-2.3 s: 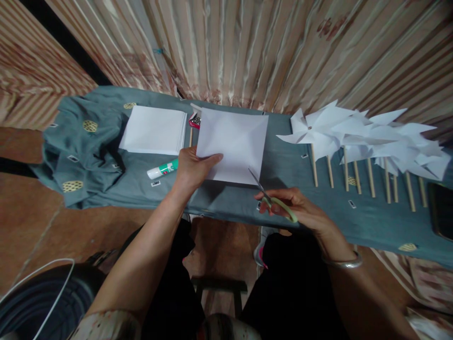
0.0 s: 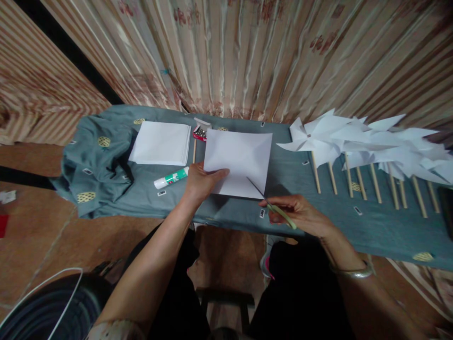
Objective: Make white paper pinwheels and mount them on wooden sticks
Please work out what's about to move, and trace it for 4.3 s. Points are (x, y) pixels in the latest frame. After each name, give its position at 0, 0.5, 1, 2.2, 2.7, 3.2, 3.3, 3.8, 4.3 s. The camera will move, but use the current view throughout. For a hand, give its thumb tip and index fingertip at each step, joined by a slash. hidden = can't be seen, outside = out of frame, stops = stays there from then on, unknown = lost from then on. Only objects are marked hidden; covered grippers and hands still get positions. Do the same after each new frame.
creased white paper square: (237, 164) (239, 167) (239, 167) (243, 169) (246, 170) stops
left hand: (231, 172)/(225, 167) (234, 173)/(228, 168) (235, 174)/(229, 169) (239, 178)/(233, 173) (241, 180)/(235, 175) (241, 180)/(235, 175) (241, 181)/(235, 175) (238, 169)/(234, 172) (237, 170)/(235, 176)
right hand: (266, 221)/(257, 208) (266, 222)/(261, 210) (267, 222)/(259, 209) (268, 223)/(269, 218) (266, 224)/(263, 215) (265, 224)/(266, 217) (265, 224)/(265, 217) (268, 227)/(265, 217) (265, 225)/(270, 219)

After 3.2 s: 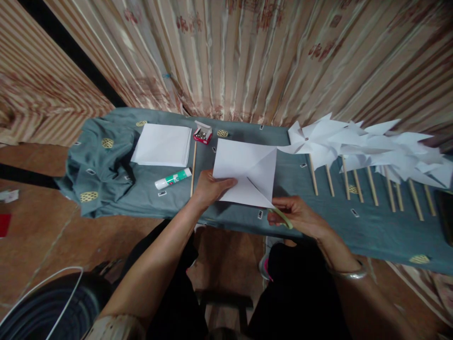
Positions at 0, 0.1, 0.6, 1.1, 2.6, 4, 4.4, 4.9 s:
creased white paper square: (244, 172) (244, 172) (244, 173) (244, 175) (260, 207) (261, 169) (251, 169) (223, 141)
scissors with pale green handles: (272, 205) (272, 205) (273, 205) (271, 206) (288, 189) (305, 172) (293, 176) (260, 206)
left hand: (239, 182)/(234, 176) (240, 182)/(234, 177) (237, 171)/(233, 174) (236, 171)/(234, 177) (250, 200)/(248, 201) (254, 181)/(247, 181) (241, 168)/(239, 167) (205, 145)/(201, 138)
right hand: (263, 225)/(264, 218) (263, 224)/(263, 218) (265, 228)/(263, 218) (262, 225)/(268, 220) (276, 199)/(279, 186) (283, 178)/(290, 173) (270, 182)/(277, 177) (246, 218)/(251, 215)

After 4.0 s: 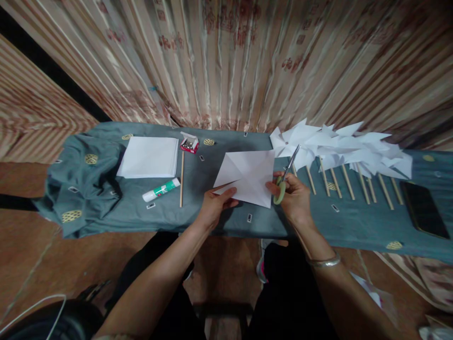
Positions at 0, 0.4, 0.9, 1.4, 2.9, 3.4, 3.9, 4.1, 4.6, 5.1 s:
creased white paper square: (246, 176) (236, 176) (208, 151) hidden (217, 158) (216, 158) (217, 158) (220, 160) (219, 160) (221, 163)
scissors with pale green handles: (285, 176) (274, 180) (248, 211) (243, 210) (243, 207) (242, 207) (243, 207) stops
left hand: (239, 187)/(234, 187) (227, 176)/(226, 174) (191, 157)/(187, 149) unknown
right hand: (266, 182)/(273, 177) (254, 187)/(261, 182) (234, 224)/(240, 220) (232, 220)/(237, 221) (232, 219)/(238, 220) (231, 222)/(237, 216) (231, 221)/(237, 216) (232, 220)/(237, 215) stops

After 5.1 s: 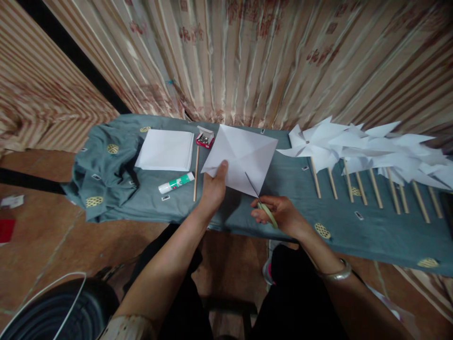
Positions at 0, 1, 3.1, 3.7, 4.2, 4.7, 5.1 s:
creased white paper square: (239, 159) (240, 160) hidden (242, 163) (231, 159) (258, 194) (264, 161)
scissors with pale green handles: (260, 201) (260, 201) (261, 200) (260, 200) (286, 206) (296, 188) (303, 175)
left hand: (226, 160)/(226, 153) (232, 160)/(232, 169) unknown
right hand: (247, 216)/(252, 210) (248, 216)/(252, 210) (247, 213)/(252, 209) (245, 212)/(251, 212) (278, 214)/(274, 213) (280, 197)/(282, 189) (283, 178)/(286, 176)

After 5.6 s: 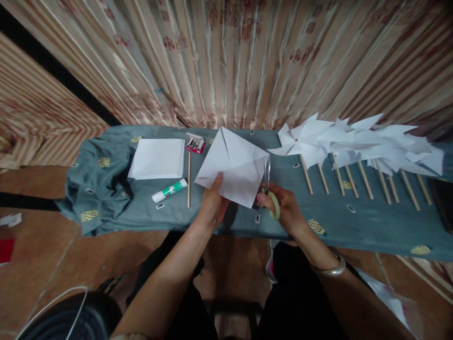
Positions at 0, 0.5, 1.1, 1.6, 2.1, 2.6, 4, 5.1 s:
creased white paper square: (232, 167) (213, 155) (214, 157) (214, 158) (212, 159) (212, 159) (220, 165) (228, 169)
scissors with pale green handles: (269, 189) (249, 214) (247, 214) (247, 212) (246, 212) (245, 212) (246, 210) (248, 208)
left hand: (224, 170)/(223, 166) (204, 163)/(203, 157) (206, 166)/(202, 160) (206, 165)/(205, 160) (205, 165)/(203, 160) (202, 168)/(202, 160) (212, 169)/(211, 163) (218, 174)/(220, 169)
right hand: (251, 196)/(257, 197) (239, 225)/(239, 224) (236, 222)/(236, 222) (237, 225)/(238, 223) (234, 226)/(236, 223) (234, 226)/(236, 222) (233, 224)/(238, 219) (235, 221)/(240, 219)

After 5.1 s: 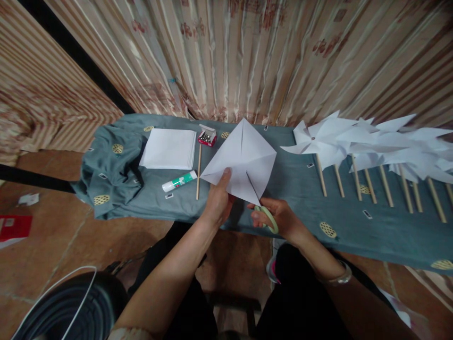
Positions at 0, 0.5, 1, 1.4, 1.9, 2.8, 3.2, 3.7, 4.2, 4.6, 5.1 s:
creased white paper square: (241, 162) (244, 164) (243, 164) (244, 164) (242, 165) (242, 170) (263, 194) (269, 174) (247, 169) (225, 153) (233, 156)
scissors with pale green handles: (260, 204) (262, 204) (261, 203) (261, 204) (260, 203) (326, 179) (304, 186) (307, 178) (287, 187) (267, 208) (262, 208)
left hand: (230, 167)/(232, 162) (233, 168)/(235, 165) (231, 169)/(234, 163) (232, 168)/(234, 166) (232, 168)/(235, 166) (229, 170)/(231, 165) (253, 187)/(250, 185) (270, 197)/(260, 178) (239, 169)/(235, 161) (213, 157)/(214, 149) (222, 160)/(220, 150)
right hand: (246, 216)/(249, 215) (247, 214)/(251, 216) (247, 214)/(251, 217) (247, 214)/(251, 216) (245, 213)/(250, 217) (305, 183)/(302, 180) (283, 197)/(288, 185) (283, 181)/(290, 177) (269, 188)/(270, 188) (253, 218)/(256, 220) (250, 217)/(252, 221)

